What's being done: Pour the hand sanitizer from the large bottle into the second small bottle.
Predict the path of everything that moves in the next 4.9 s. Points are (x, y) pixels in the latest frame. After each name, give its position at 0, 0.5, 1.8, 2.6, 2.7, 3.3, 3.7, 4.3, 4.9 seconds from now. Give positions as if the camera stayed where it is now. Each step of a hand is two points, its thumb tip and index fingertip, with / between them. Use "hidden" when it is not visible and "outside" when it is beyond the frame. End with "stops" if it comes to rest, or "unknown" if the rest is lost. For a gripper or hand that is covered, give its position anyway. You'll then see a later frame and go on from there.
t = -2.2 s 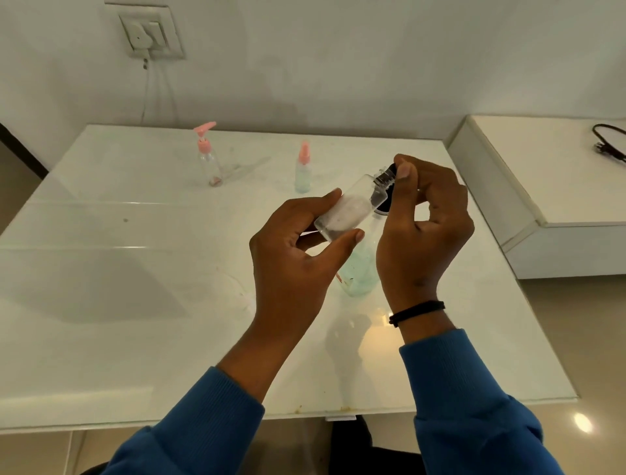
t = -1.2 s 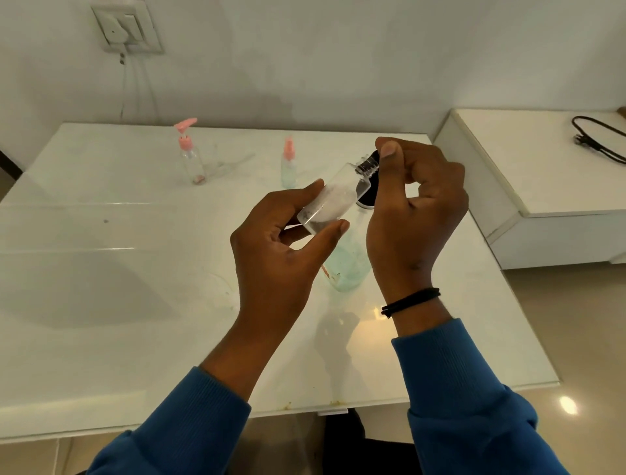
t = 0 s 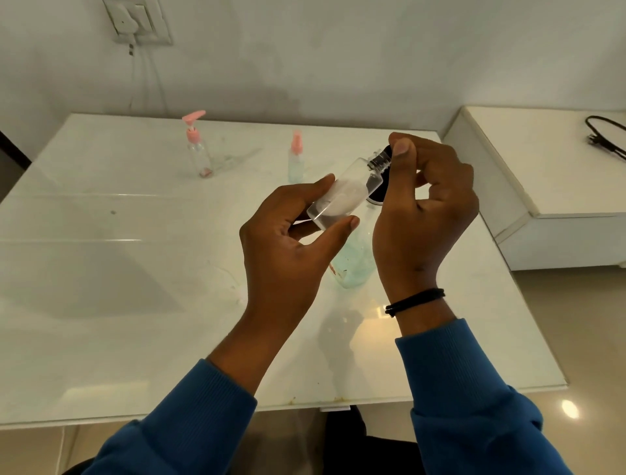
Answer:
right hand: (414, 144)/(399, 141) (406, 153)/(395, 151) (407, 153)/(389, 157) (408, 154)/(389, 158) (411, 147)/(391, 154) (410, 156)/(392, 158) (409, 154)/(391, 158) (409, 145)/(391, 154) (408, 146)/(392, 152)

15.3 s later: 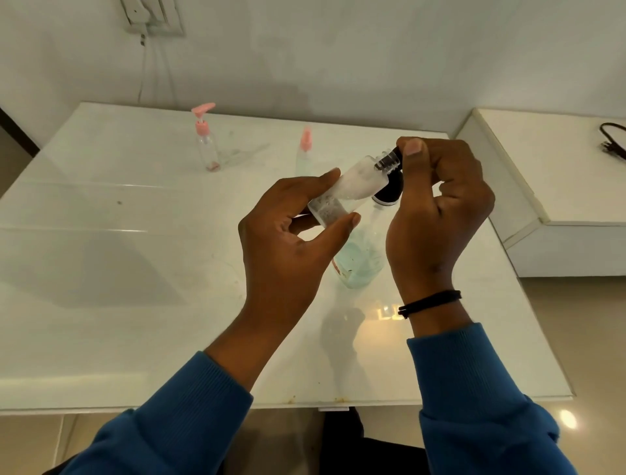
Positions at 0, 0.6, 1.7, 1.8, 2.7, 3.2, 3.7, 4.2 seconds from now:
left hand: (352, 210)/(328, 172) (356, 211)/(329, 172) (356, 213)/(329, 175) (355, 212)/(329, 173) (355, 215)/(329, 179) (355, 217)/(327, 185) stops

